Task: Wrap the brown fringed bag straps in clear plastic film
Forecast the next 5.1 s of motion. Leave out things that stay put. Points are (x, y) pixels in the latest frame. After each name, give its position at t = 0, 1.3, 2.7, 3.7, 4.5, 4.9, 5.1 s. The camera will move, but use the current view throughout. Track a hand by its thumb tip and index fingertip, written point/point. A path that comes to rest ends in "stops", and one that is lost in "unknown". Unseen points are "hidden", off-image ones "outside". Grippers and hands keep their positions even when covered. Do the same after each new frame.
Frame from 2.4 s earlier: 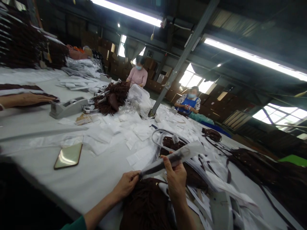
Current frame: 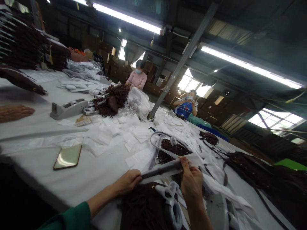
brown strap in clear plastic sleeve: (166, 168) (159, 162) (148, 166) (147, 168) (154, 171) (155, 172) (155, 175)
left hand: (145, 175)/(143, 177) (155, 164)/(150, 169) (149, 157)/(146, 165) (148, 160)/(145, 162) (152, 172)/(153, 167) (154, 175)/(151, 169) (153, 179)/(152, 175)

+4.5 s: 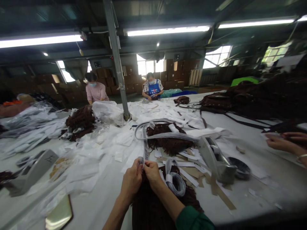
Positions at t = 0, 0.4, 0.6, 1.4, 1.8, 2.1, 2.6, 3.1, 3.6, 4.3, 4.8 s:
brown strap in clear plastic sleeve: (141, 162) (142, 163) (144, 165) (147, 170) (145, 170) (146, 169) (146, 167) (135, 163) (137, 164) (141, 173) (150, 175)
left hand: (140, 165)/(141, 160) (142, 166)/(140, 163) (143, 169)/(144, 167) (149, 175)/(148, 174) (143, 172)/(144, 173) (143, 165)/(144, 174) (147, 170)/(151, 174) (133, 163)/(137, 161) (137, 165)/(139, 164) (141, 174)/(144, 173) (147, 175)/(146, 179)
right hand: (139, 161)/(138, 165) (143, 163)/(143, 165) (146, 165)/(146, 166) (146, 162)/(148, 170) (147, 160)/(149, 168) (143, 161)/(142, 166) (146, 163)/(145, 169) (142, 165)/(141, 166) (140, 171)/(139, 173) (142, 176)/(139, 172) (158, 169)/(155, 162)

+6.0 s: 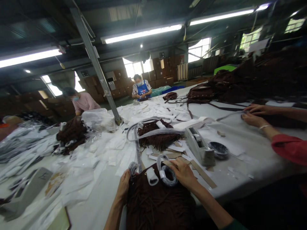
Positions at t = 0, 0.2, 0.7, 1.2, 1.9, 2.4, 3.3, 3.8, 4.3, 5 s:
tan and white paper strip: (168, 162) (160, 155) (131, 170) (131, 172) (132, 171) (124, 170) (130, 176) (129, 171) (125, 169) (127, 167)
right hand: (172, 164)/(169, 163) (166, 160)/(163, 161) (136, 171)/(135, 174) (133, 171)/(133, 176) (136, 171)/(133, 174) (132, 167)/(134, 170) (126, 173)/(129, 171) (126, 169)/(132, 171) (126, 172)/(128, 171) (129, 169)/(134, 173)

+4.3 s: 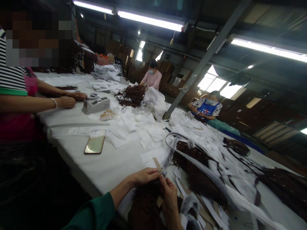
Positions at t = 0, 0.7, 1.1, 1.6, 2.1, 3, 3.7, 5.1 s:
brown strap in clear plastic sleeve: (163, 172) (164, 172) (165, 172) (164, 174) (163, 178) (167, 182) (168, 192) (162, 191)
tan and white paper strip: (159, 171) (160, 170) (161, 169) (161, 169) (163, 170) (163, 177) (169, 182) (164, 184)
left hand: (161, 174)/(161, 181) (161, 173)/(155, 180) (164, 172)/(161, 181) (162, 171)/(159, 180) (165, 171)/(158, 181) (166, 185)/(163, 193) (166, 196)/(161, 201) (161, 191)/(155, 197)
right hand: (160, 176)/(158, 175) (162, 176)/(160, 181) (163, 176)/(161, 184) (163, 177)/(163, 181) (168, 191)/(162, 182) (165, 184)/(163, 181) (170, 192)/(167, 188) (179, 182)/(179, 175)

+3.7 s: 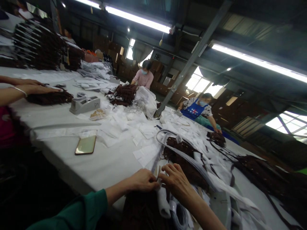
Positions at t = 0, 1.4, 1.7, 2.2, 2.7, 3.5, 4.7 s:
brown strap in clear plastic sleeve: (159, 181) (154, 181) (155, 179) (154, 176) (155, 177) (157, 177) (154, 180)
tan and white paper strip: (159, 172) (155, 174) (154, 172) (154, 170) (153, 169) (155, 171) (154, 177)
left hand: (157, 184)/(153, 190) (153, 181)/(147, 187) (152, 179)/(147, 184) (152, 179)/(145, 182) (154, 175)/(145, 181) (153, 179)/(150, 184) (156, 187)/(150, 191)
right hand: (161, 181)/(158, 177) (168, 171)/(169, 166) (153, 181)/(154, 180) (154, 180)/(155, 173) (156, 178)/(155, 178) (160, 175)/(158, 176) (159, 183)/(157, 188)

